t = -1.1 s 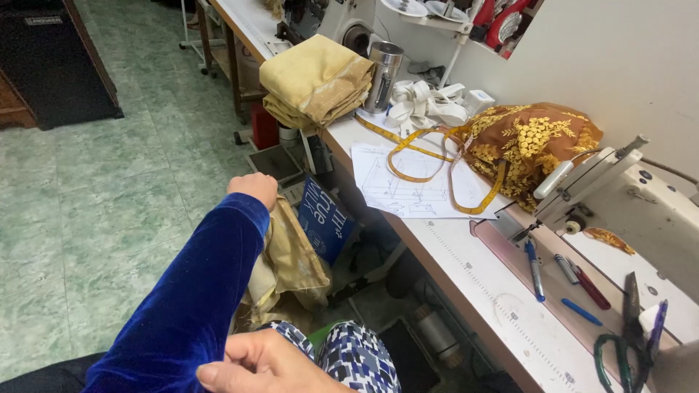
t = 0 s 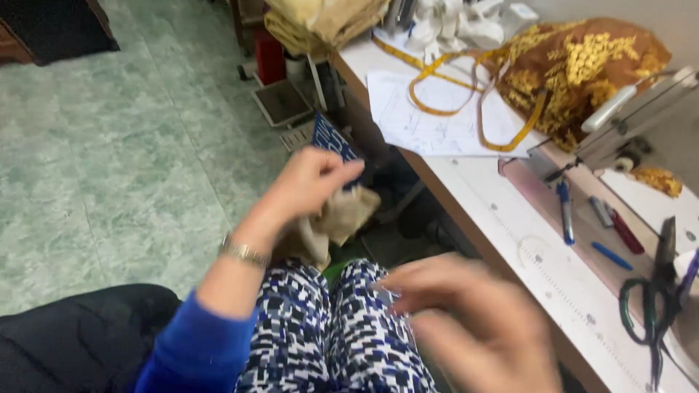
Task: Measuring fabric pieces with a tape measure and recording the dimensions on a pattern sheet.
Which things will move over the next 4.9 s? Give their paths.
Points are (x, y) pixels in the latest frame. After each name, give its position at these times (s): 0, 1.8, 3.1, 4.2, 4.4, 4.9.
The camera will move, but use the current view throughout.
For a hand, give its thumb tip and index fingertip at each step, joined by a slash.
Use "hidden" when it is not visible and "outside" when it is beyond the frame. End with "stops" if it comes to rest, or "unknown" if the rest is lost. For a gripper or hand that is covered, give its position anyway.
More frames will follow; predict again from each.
pale yellow fabric cover: (328, 224) (308, 291) (312, 289) (318, 194) (315, 231) (331, 277)
left hand: (362, 166)/(327, 188) (330, 358)/(329, 362) (396, 385)/(392, 344) (356, 87)/(352, 97) (273, 145)/(270, 148) (360, 227)/(385, 210)
right hand: (449, 302)/(436, 282) (629, 219)/(606, 214) (595, 369)/(559, 351) (343, 224)/(348, 212) (369, 202)/(364, 194) (394, 195)/(382, 206)

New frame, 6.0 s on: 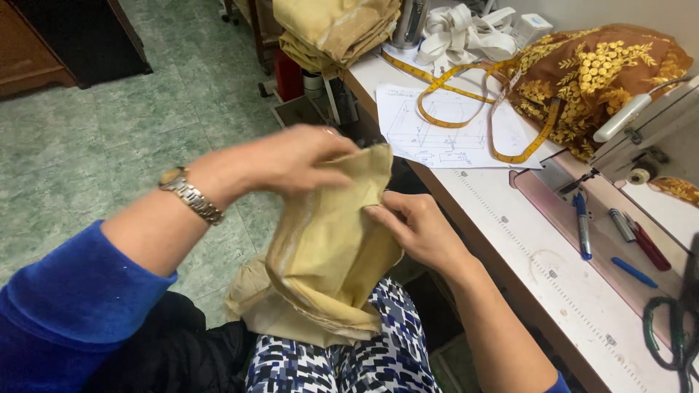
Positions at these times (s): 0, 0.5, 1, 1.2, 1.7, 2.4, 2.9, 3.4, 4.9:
pale yellow fabric cover: (325, 246) (313, 239) (313, 221) (305, 262) (347, 250) (321, 240) (286, 228) (250, 199) (338, 292)
left hand: (351, 192)/(346, 175) (316, 154)/(312, 151) (24, 106)/(21, 68) (138, 111)/(127, 127) (322, 264)/(308, 263) (286, 184)/(284, 191) (135, 114)/(121, 135) (227, 117)/(204, 151) (342, 255)/(321, 266)
right hand: (370, 210)/(381, 227) (372, 202)/(389, 228) (586, 205)/(573, 228) (528, 165)/(503, 179) (520, 167)/(504, 183) (397, 228)/(396, 244) (441, 282)/(445, 295) (310, 241)/(305, 222) (328, 296)/(353, 298)

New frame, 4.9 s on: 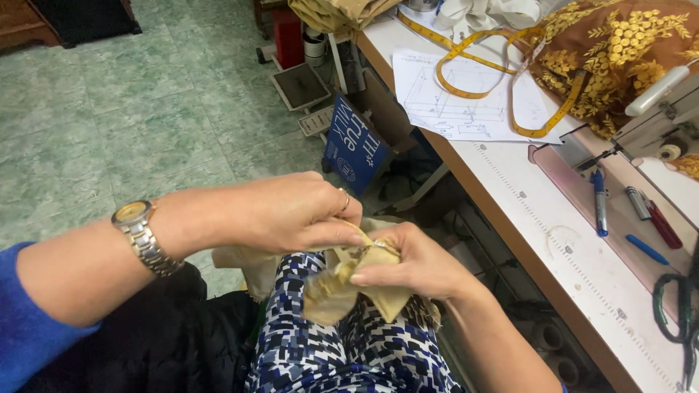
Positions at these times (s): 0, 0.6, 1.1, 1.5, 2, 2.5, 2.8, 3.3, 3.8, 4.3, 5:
pale yellow fabric cover: (355, 273) (334, 275) (380, 266) (357, 254) (325, 237) (399, 291) (468, 263) (428, 257) (372, 209) (383, 191) (388, 191)
yellow tape measure: (491, 72) (491, 72) (491, 72) (491, 72) (491, 72) (491, 72) (491, 72) (491, 72) (491, 72) (494, 61) (489, 45)
left hand: (362, 235)/(337, 245) (364, 261)/(337, 249) (323, 358)/(298, 369) unknown
right hand: (345, 276)/(370, 279) (360, 277)/(391, 282) (395, 355)/(424, 364) unknown

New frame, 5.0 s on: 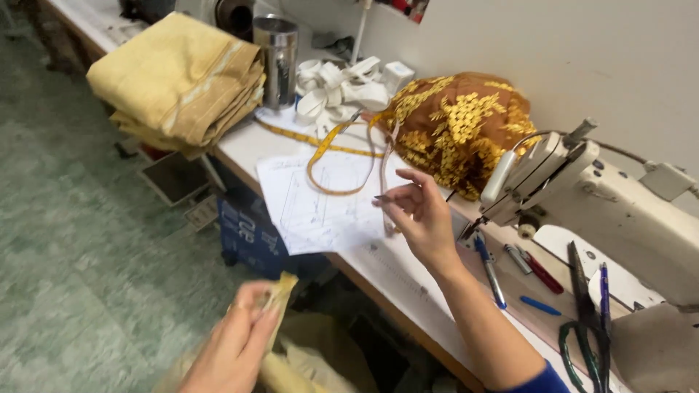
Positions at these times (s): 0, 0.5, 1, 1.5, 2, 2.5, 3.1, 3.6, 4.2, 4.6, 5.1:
pale yellow fabric cover: (289, 355) outside outside outside outside outside outside outside outside outside outside
yellow tape measure: (355, 155) (372, 191) (400, 227) (385, 204) (397, 213) (397, 212) (439, 220) (450, 225) (463, 221) stops
left hand: (271, 310)/(281, 298) (378, 324)/(377, 335) (354, 340)/(369, 345) (325, 355)/(322, 347) (375, 372)/(393, 347) (391, 370)/(385, 345) (289, 349)/(301, 336) (283, 352)/(294, 339) (267, 348)/(275, 336) (270, 347)/(277, 333) (278, 350)/(283, 331)
right hand: (385, 203)/(393, 188) (387, 319)/(373, 314) outside (425, 331)/(414, 332) (408, 377)/(410, 386) (403, 373)/(406, 381) (421, 314)/(401, 296) (427, 326)/(406, 327) (434, 325)/(419, 321) (424, 319)/(432, 306) (428, 319)/(430, 301)

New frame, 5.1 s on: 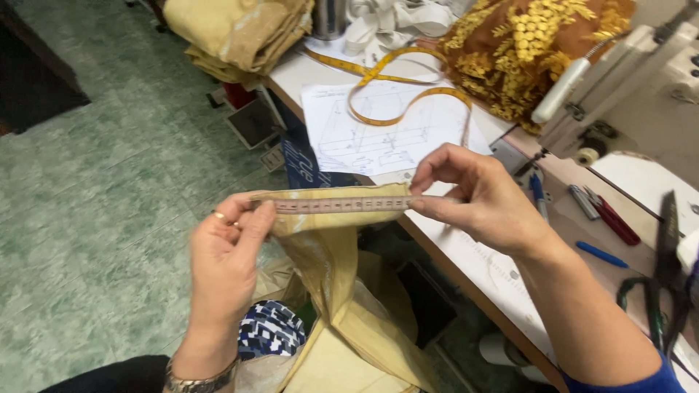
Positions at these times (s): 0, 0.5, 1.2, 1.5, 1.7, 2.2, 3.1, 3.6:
pale yellow fabric cover: (339, 306) (328, 315) (343, 315) (354, 273) (305, 285) (320, 280) (319, 273) (323, 283)
yellow tape measure: (464, 109) (449, 109) (457, 115) (456, 125) (462, 129) (435, 125) (449, 132) (452, 148)
left hand: (269, 207)/(278, 197) (317, 224)/(330, 215) (359, 255)/(361, 248) (305, 280)/(319, 278) (204, 286)/(207, 280) (319, 276)/(325, 278) (290, 261)/(296, 263) (323, 225)/(343, 235)
right hand: (412, 202)/(415, 185) (368, 258)/(369, 241) (369, 239)/(383, 250) (560, 156)/(554, 146) (560, 181)/(548, 173) (361, 259)/(368, 282) (349, 250)/(350, 270) (354, 231)/(352, 258)

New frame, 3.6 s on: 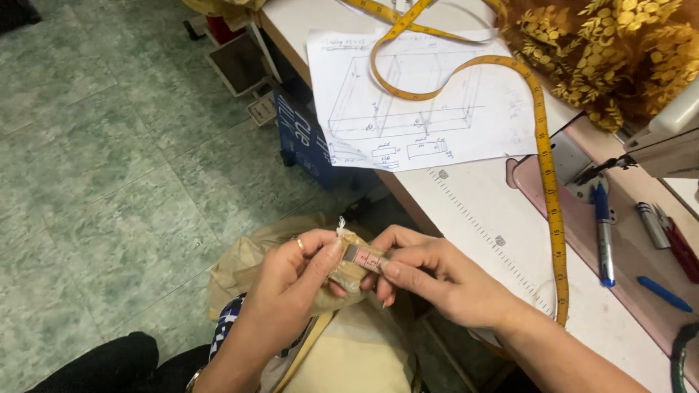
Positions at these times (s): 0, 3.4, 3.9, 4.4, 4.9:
pale yellow fabric cover: (339, 333) (341, 375) (356, 302) (330, 288) (300, 267)
yellow tape measure: (545, 164) (460, 162) (388, 142) (372, 116) (434, 120)
blue and silver pen: (603, 234) (603, 234) (603, 234) (594, 202) (483, 111)
right hand: (386, 268)/(379, 301) (399, 317)/(395, 319) (615, 232)/(621, 218) (595, 217)/(581, 176) (477, 111)/(477, 101)

